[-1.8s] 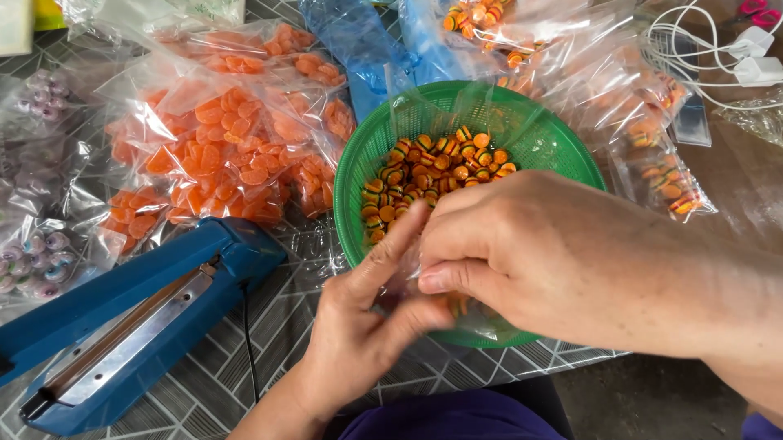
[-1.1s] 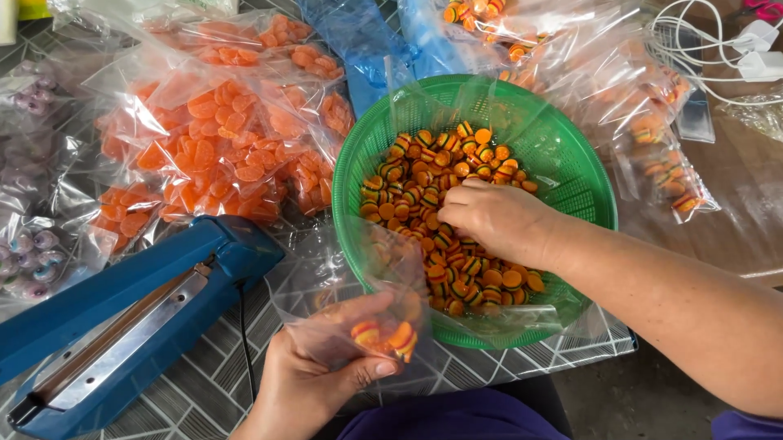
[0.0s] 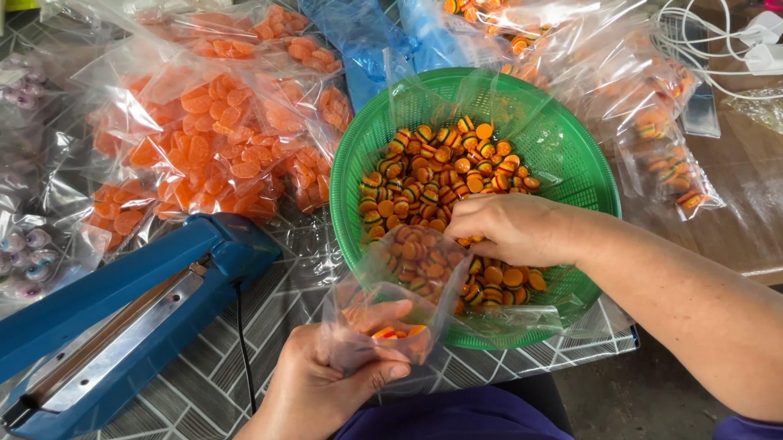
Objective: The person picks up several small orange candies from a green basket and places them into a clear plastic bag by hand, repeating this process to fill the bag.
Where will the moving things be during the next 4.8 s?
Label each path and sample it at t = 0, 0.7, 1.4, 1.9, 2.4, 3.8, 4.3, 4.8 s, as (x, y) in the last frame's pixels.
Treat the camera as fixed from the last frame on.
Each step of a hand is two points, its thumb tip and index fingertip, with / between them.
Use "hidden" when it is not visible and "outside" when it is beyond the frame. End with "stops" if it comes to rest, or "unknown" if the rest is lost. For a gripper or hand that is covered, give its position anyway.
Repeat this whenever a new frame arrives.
clear plastic candy bag: (398, 306) (420, 313) (395, 336) (389, 328) (382, 331) (400, 355) (437, 315) (489, 149)
handful of striped orange candies: hidden (523, 205) (415, 358) (410, 349) (403, 350) hidden hidden hidden
left hand: (403, 371)/(402, 366) (414, 373)/(418, 315) (416, 390)/(411, 332) (410, 373)/(406, 318) (405, 378)/(397, 315) (430, 382)/(430, 347) (417, 384)/(420, 362) (341, 350)/(343, 340)
right hand: (473, 258)/(454, 249) (514, 226)/(484, 212) (482, 231)/(466, 218) (473, 271)/(443, 250) (482, 264)/(460, 260) (436, 354)/(384, 341) (419, 331)/(391, 281) unknown

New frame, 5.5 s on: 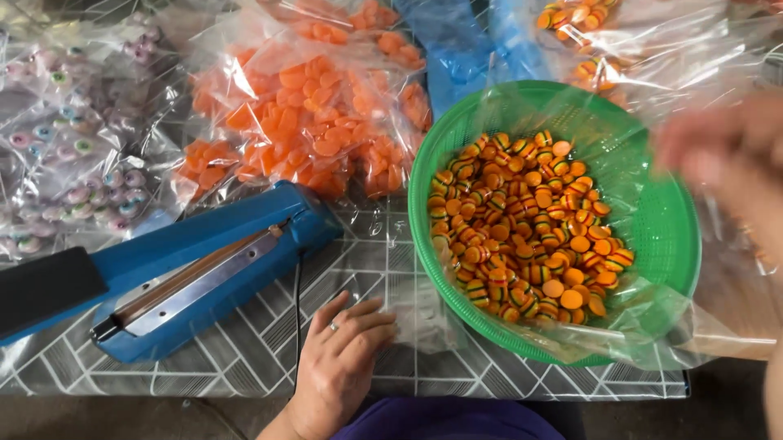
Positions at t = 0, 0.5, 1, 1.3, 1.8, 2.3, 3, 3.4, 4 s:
clear plastic candy bag: (422, 315) (453, 371) (469, 405) (466, 395) (465, 376) (476, 367) (479, 363) (495, 364) (557, 335)
handful of striped orange candies: hidden hidden hidden hidden (565, 231) (585, 230) (588, 228) (588, 230) (641, 225)
left hand: (385, 337)/(393, 332) (453, 393)/(449, 333) (439, 375)/(436, 376) (426, 363)/(449, 324) (428, 336)/(451, 315) (439, 326)/(459, 313) (442, 329)/(459, 314) (461, 325)/(475, 315) (551, 253)/(524, 290)
right hand: (674, 163)/(657, 133) (468, 399)/(473, 389) (561, 267)/(547, 238) (514, 294)/(467, 258) (577, 234)/(556, 210) (602, 235)/(587, 202) (636, 214)/(588, 195) (623, 224)/(588, 199) (608, 260)/(582, 227)

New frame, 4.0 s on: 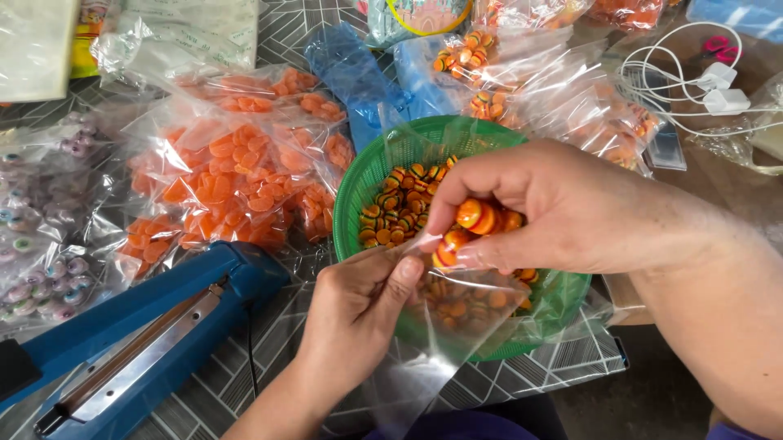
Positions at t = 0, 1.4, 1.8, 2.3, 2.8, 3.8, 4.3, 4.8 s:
clear plastic candy bag: (438, 330) (379, 317) (382, 329) (413, 334) (414, 349) (428, 356) (423, 343) (392, 324)
handful of striped orange candies: (475, 227) (382, 326) (378, 344) (405, 354) (414, 357) (431, 355) (423, 343) hidden
handful of striped orange candies: hidden hidden hidden (459, 227) (409, 302) (412, 309) (431, 307) (400, 336)
left hand: (415, 262)/(414, 298) (401, 369)/(404, 297) (396, 375)/(389, 313) (418, 382)/(414, 326) (427, 383)/(425, 315) (440, 379)/(434, 331) (429, 361)/(418, 297) (426, 353)/(410, 281)
right hand: (459, 259)/(433, 237) (463, 213)/(450, 202) (476, 271)/(438, 271) (475, 238)/(465, 214) (411, 292)/(395, 301) (420, 313)/(406, 319) (454, 297)/(452, 307) (414, 338)/(431, 325)

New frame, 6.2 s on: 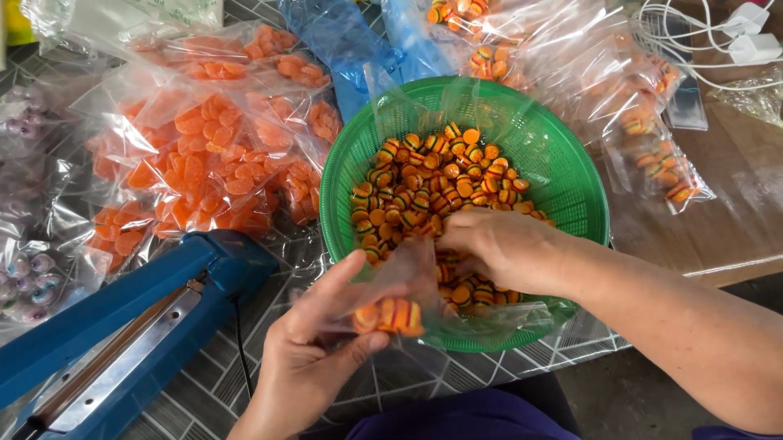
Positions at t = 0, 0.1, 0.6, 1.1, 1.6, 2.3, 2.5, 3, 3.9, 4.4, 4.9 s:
clear plastic candy bag: (385, 303) (388, 295) (384, 277) (388, 277) (383, 283) (376, 306) (375, 304) (374, 301) (380, 299) (383, 295) (384, 293)
handful of striped orange candies: hidden hidden (488, 218) (478, 300) (494, 280) (529, 273) (532, 273) (532, 272) (516, 280) (521, 225) (518, 239)
left hand: (389, 341)/(360, 252) (385, 336)/(349, 244) (392, 339)/(351, 232) (406, 327)/(367, 242) (394, 335)/(338, 241) (384, 347)/(343, 248) (387, 346)/(344, 244) (376, 342)/(331, 244) (385, 343)/(341, 244) stops
right hand: (467, 264)/(439, 249) (468, 262)/(449, 256) (490, 226)/(467, 210) (502, 322)/(427, 316) (507, 295)/(477, 265) (502, 296)/(497, 272) (508, 288)/(510, 283) (518, 293)/(494, 282) (497, 297)/(478, 281) (523, 236)/(501, 212) (492, 266)/(498, 261)

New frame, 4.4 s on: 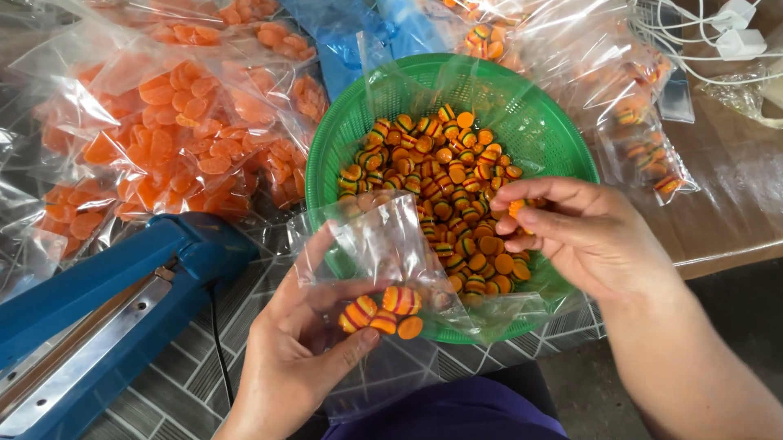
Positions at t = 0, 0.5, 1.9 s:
clear plastic candy bag: (377, 284) (378, 281) (403, 298)
handful of striped orange candies: (522, 211) (513, 227) (507, 183)
left hand: (376, 334)/(330, 230) (376, 334)/(332, 231) (393, 350)/(371, 236)
right hand: (523, 223)/(502, 197) (485, 254)/(492, 249) (498, 215)/(451, 193)

